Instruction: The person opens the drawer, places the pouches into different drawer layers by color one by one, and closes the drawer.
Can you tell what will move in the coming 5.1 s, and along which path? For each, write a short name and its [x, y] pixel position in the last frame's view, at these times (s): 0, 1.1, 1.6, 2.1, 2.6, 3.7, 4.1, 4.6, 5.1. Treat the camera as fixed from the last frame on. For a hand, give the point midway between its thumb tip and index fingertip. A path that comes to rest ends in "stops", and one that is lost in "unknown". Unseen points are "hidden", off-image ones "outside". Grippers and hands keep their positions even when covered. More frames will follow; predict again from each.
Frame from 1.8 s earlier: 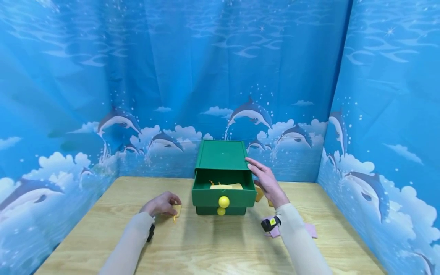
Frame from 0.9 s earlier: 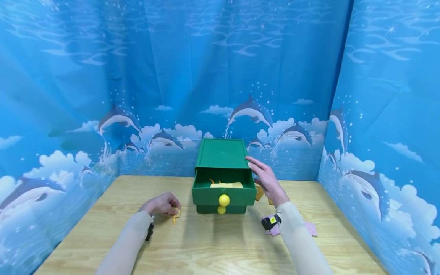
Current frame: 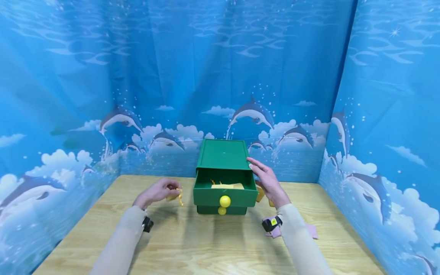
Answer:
yellow drawstring pouch: [174, 196] [181, 174] [188, 166] [203, 167] [211, 174] [212, 184] stops
left hand: [179, 192] [185, 169] [191, 160] [205, 162] [214, 169] [215, 177] [216, 175] [213, 169] [214, 171]

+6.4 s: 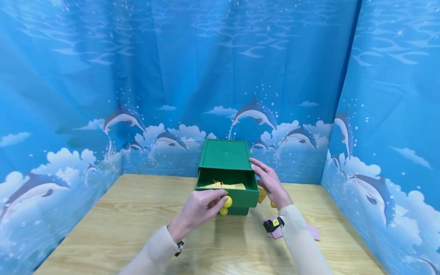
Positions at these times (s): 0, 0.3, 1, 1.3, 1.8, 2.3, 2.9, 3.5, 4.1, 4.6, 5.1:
green drawer with yellow knob: [227, 192] [227, 192] [227, 190] [227, 188] [227, 185] [226, 182] [226, 179] stops
left hand: [228, 200] [230, 203] [231, 201] [231, 199] [230, 192] [229, 186] [228, 181] [228, 180] [226, 179] [219, 173] [209, 164]

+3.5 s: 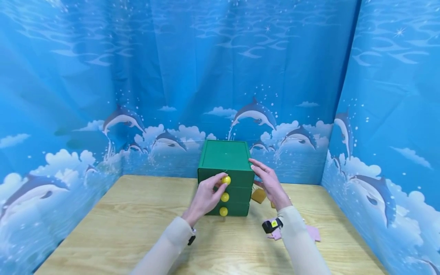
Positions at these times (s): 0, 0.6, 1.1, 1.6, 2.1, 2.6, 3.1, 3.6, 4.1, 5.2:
left hand: [228, 180] [226, 180] [219, 174] [209, 164] [203, 160] stops

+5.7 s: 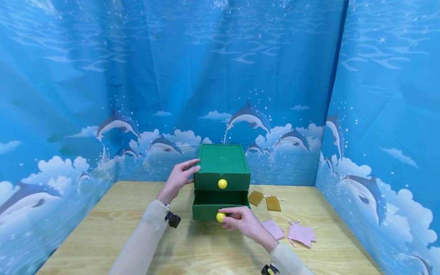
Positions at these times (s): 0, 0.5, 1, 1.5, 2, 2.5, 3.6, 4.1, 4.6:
right hand: [220, 215] [219, 219] [223, 219] [238, 209] [250, 202] [255, 209] [272, 228] [273, 234] [272, 234]

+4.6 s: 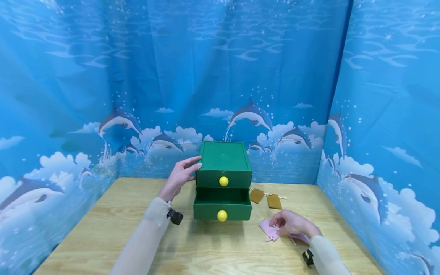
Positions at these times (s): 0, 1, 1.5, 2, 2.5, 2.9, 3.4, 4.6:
pink drawstring pouch: [269, 229] [265, 196] [260, 194] [252, 193] [244, 196] [239, 193] [231, 196] [209, 193]
right hand: [273, 232] [270, 194] [267, 191] [260, 188] [251, 188] [245, 185] [237, 191] [215, 191]

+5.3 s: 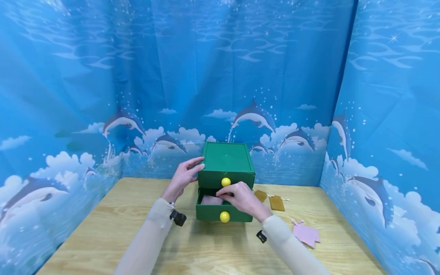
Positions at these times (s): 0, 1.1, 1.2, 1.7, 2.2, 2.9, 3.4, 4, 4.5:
right hand: [218, 198] [248, 189] [251, 189] [261, 190] [269, 198] [283, 212] [294, 224] [297, 232] [295, 229]

